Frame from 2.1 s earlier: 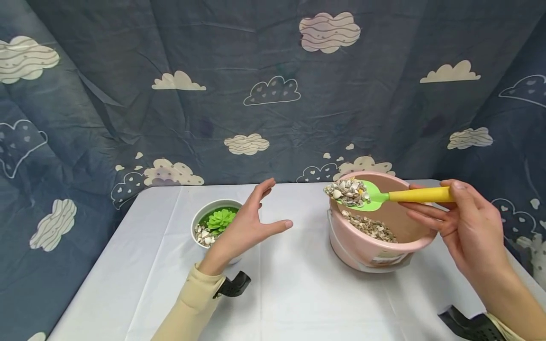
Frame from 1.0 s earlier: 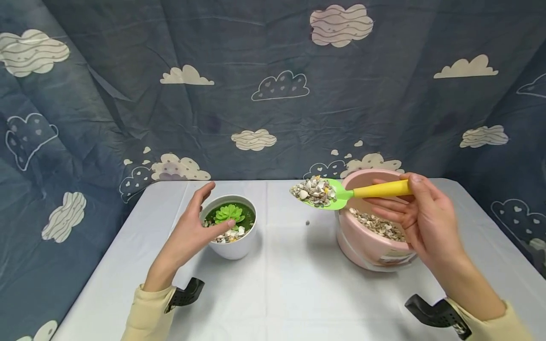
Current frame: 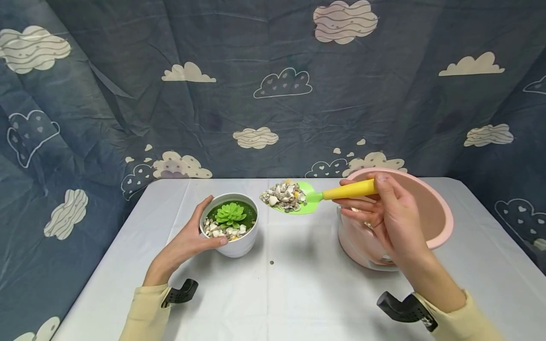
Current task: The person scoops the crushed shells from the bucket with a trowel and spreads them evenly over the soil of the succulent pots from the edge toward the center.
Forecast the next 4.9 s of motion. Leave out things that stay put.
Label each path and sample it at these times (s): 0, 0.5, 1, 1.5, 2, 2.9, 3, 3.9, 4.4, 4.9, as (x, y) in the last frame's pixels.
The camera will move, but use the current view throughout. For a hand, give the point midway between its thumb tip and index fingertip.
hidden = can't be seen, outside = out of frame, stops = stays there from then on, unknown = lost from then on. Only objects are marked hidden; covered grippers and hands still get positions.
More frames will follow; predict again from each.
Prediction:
green trowel with yellow handle: (322, 196) (301, 199) (279, 201) (267, 198) (260, 196) (253, 193) stops
right hand: (373, 177) (349, 180) (323, 181) (307, 178) (295, 175) (283, 171) (282, 171) (277, 172) (280, 172) (283, 170)

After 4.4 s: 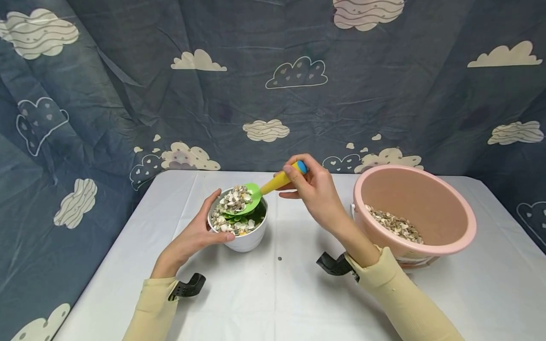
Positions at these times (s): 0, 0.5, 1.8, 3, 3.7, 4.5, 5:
green trowel with yellow handle: (261, 190) (263, 190) (264, 192) (265, 194) (277, 181) stops
right hand: (292, 169) (296, 166) (296, 165) (300, 170) (315, 164) (315, 171) (316, 174)

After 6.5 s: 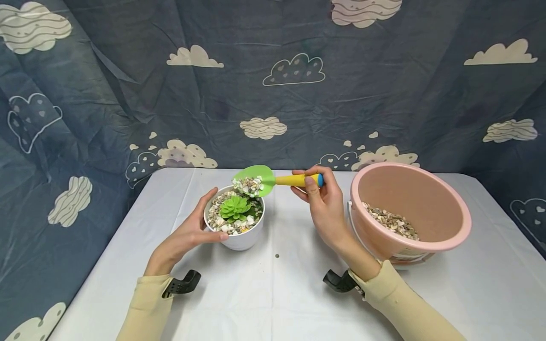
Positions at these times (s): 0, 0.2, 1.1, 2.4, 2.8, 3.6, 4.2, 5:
green trowel with yellow handle: (276, 180) (276, 181) (274, 180) (272, 178) (273, 181) (290, 186) (337, 188) (411, 174)
left hand: (231, 209) (232, 210) (231, 209) (232, 209) (232, 209) (232, 209) (223, 201) (235, 184)
right hand: (312, 176) (313, 176) (310, 177) (311, 178) (317, 178) (343, 179) (400, 183) (493, 171)

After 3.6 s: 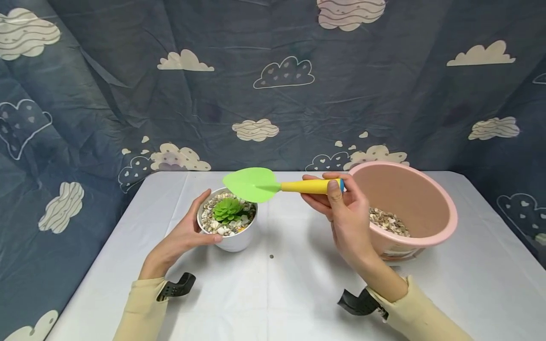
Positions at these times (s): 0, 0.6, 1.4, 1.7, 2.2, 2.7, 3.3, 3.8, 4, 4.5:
green trowel with yellow handle: (282, 187) (327, 187) (397, 172) (430, 170) (432, 178) (421, 187) (406, 189) (404, 188) (401, 187) (394, 189)
left hand: (225, 211) (216, 203) (227, 185) (248, 182) (291, 184) (324, 199) (348, 205) (365, 197) (368, 196) (369, 194)
right hand: (332, 179) (386, 181) (473, 167) (513, 166) (508, 170) (461, 180) (429, 175) (427, 172) (425, 170) (418, 167)

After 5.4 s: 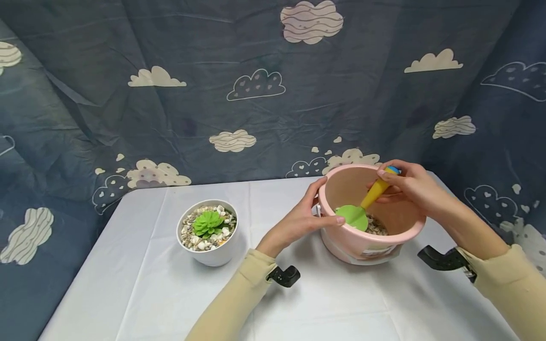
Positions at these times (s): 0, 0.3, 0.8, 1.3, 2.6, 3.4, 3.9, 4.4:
green trowel with yellow handle: (366, 203) (375, 201) (389, 194) (401, 194) (389, 186) (358, 183) (343, 182) (333, 182)
left hand: (341, 196) (341, 196) (341, 196) (341, 196) (328, 194) (293, 194) (274, 198) unknown
right hand: (384, 173) (402, 170) (425, 170) (447, 173) (437, 168) (405, 163) (389, 163) (378, 160)

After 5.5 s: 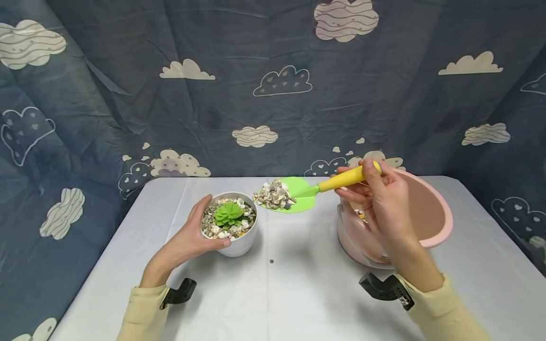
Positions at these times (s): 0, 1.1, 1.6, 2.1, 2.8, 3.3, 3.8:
green trowel with yellow handle: (318, 189) (283, 196) (279, 189) stops
right hand: (366, 165) (325, 172) (319, 170) (316, 171) (312, 176) (315, 177) (316, 180)

